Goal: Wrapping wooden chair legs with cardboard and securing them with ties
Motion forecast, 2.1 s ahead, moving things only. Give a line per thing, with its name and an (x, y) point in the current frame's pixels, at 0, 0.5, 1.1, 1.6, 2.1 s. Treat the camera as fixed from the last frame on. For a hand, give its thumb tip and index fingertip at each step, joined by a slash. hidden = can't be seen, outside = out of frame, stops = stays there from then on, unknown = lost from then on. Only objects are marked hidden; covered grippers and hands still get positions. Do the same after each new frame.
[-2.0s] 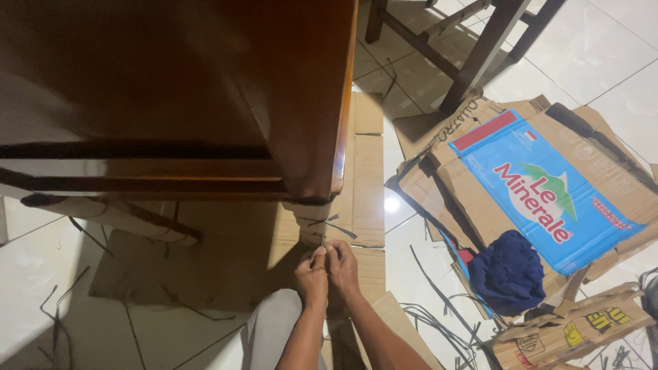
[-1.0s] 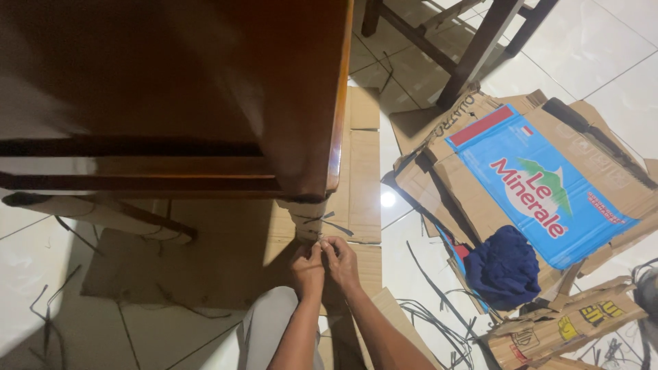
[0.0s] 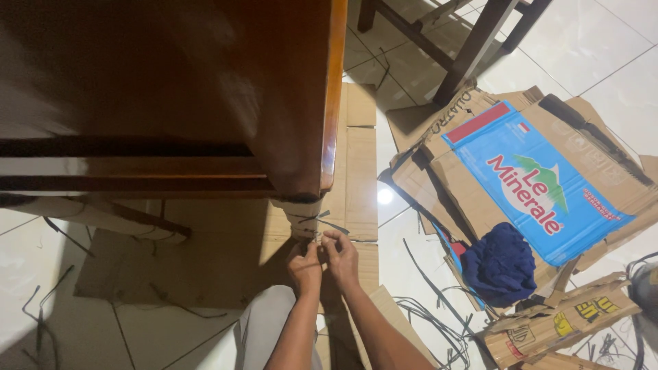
left hand: (314, 244)/(313, 247) (316, 248)/(309, 249) (316, 234)/(308, 243) (310, 245)/(305, 254) (289, 251)/(293, 259)
right hand: (324, 240)/(324, 235) (328, 229)/(332, 227) (333, 231)/(341, 227) (346, 225)/(351, 217) (358, 162)/(345, 151)

